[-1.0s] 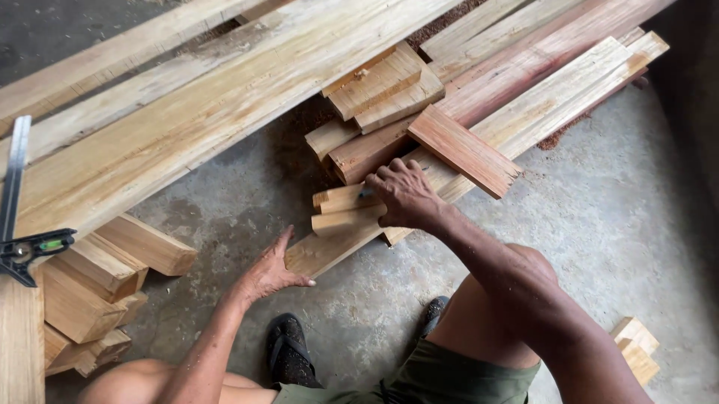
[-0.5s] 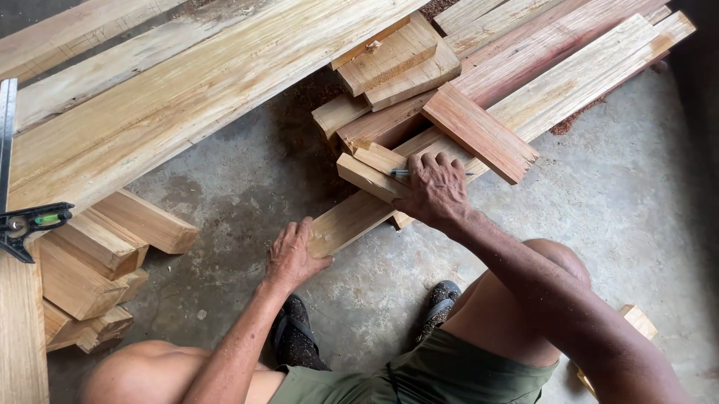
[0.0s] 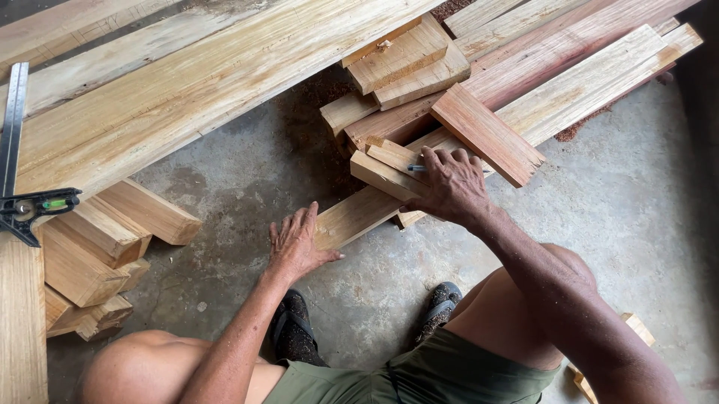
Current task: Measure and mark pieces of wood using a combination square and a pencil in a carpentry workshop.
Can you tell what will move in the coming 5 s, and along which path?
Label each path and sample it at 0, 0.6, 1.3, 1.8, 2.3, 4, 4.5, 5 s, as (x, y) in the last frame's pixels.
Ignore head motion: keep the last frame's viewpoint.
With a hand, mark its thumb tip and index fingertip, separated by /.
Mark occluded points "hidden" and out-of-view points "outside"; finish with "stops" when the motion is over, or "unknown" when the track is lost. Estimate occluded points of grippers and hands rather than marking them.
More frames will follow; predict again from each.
bundle of short wood pieces: (389, 169) (434, 178) (345, 199) (328, 235) (341, 193) hidden hidden (389, 208)
blue marking pen: (417, 168) (499, 147) (477, 168) (409, 248) (451, 195) hidden hidden (436, 179)
pale rectangular wood block: hidden hidden hidden hidden hidden outside outside (38, 395)
left hand: (342, 259)/(313, 201) (406, 198)/(440, 141) (308, 187)/(326, 179) (303, 229)/(314, 215) (355, 230)/(323, 154) outside outside (131, 400)/(112, 365)
right hand: (402, 214)/(425, 151) (489, 149)/(497, 141) (459, 171)/(459, 154) (393, 254)/(386, 215) (428, 190)/(431, 165) unknown

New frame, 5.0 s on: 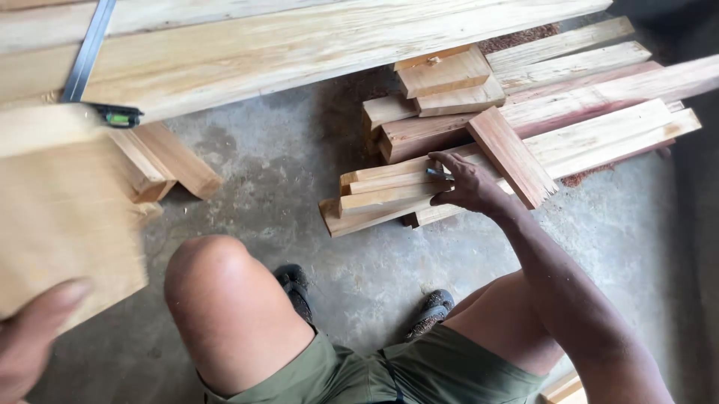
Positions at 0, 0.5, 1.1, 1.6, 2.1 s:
blue marking pen: (438, 174) (443, 173) (459, 154) (438, 143) (480, 117)
pale rectangular wood block: (65, 213) (328, 141) (347, 129) (333, 127) (304, 120)
short tan wood board: hidden hidden hidden (385, 168) (414, 117)
left hand: (138, 249)/(128, 218) (317, 165)/(304, 142) (326, 152)/(332, 119) (314, 152)/(313, 111) (291, 119)/(289, 113)
right hand: (433, 202)/(431, 150) (440, 208)/(436, 148) (444, 163)/(447, 153) (430, 151)/(428, 162) (459, 124)/(456, 120)

